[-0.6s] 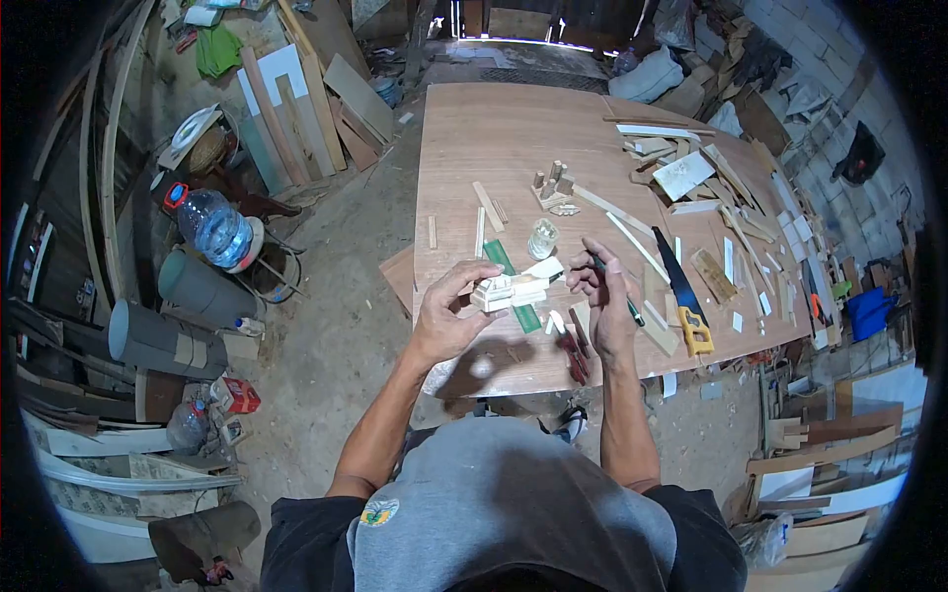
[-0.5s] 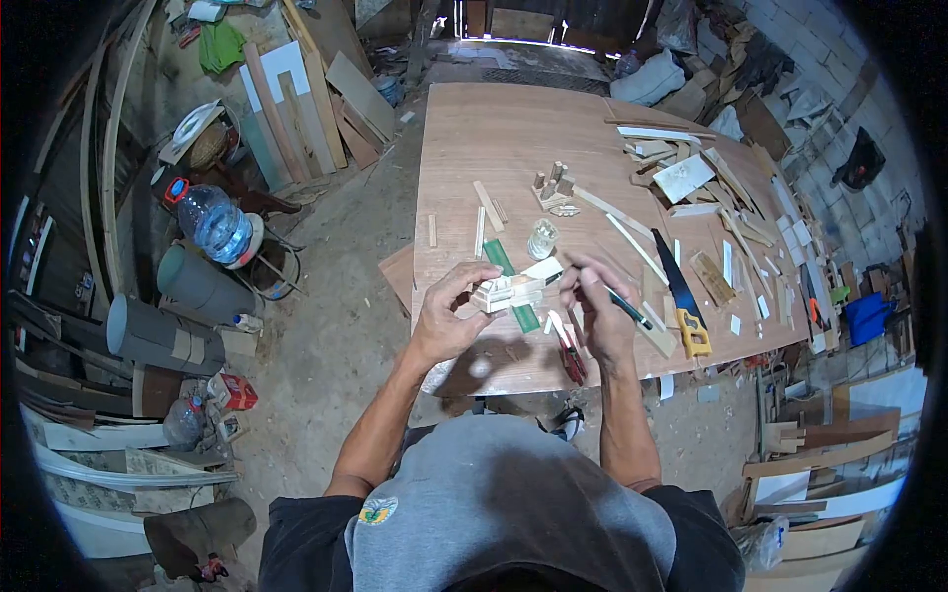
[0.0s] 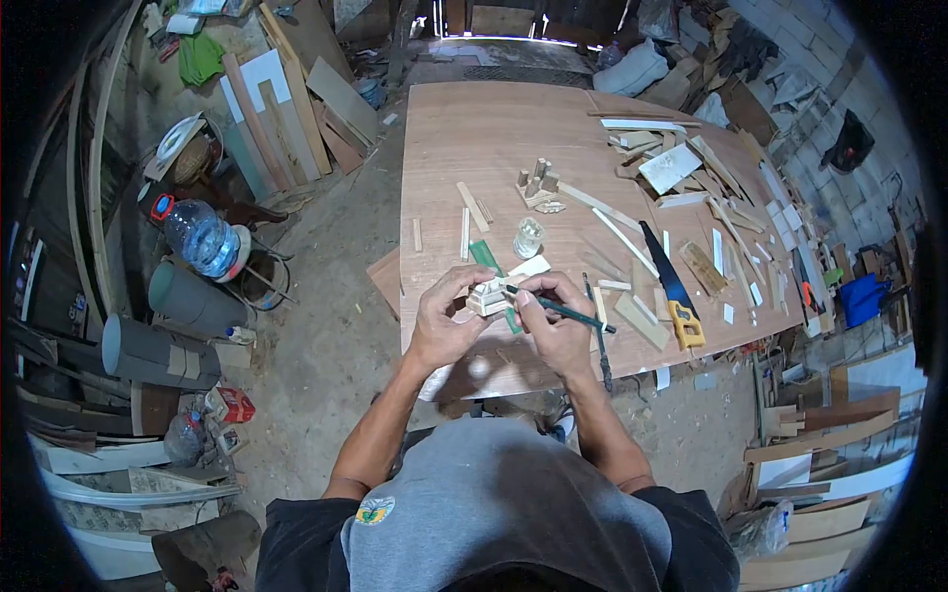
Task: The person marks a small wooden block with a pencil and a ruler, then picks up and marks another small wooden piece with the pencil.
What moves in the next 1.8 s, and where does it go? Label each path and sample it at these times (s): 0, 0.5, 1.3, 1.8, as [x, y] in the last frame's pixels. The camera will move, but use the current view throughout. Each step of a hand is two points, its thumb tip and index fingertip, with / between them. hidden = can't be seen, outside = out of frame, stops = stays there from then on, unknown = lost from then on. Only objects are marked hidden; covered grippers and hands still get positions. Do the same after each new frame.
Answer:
left hand: [492, 316]/[493, 274] [498, 300]/[499, 264] [498, 294]/[497, 258] [498, 290]/[497, 255]

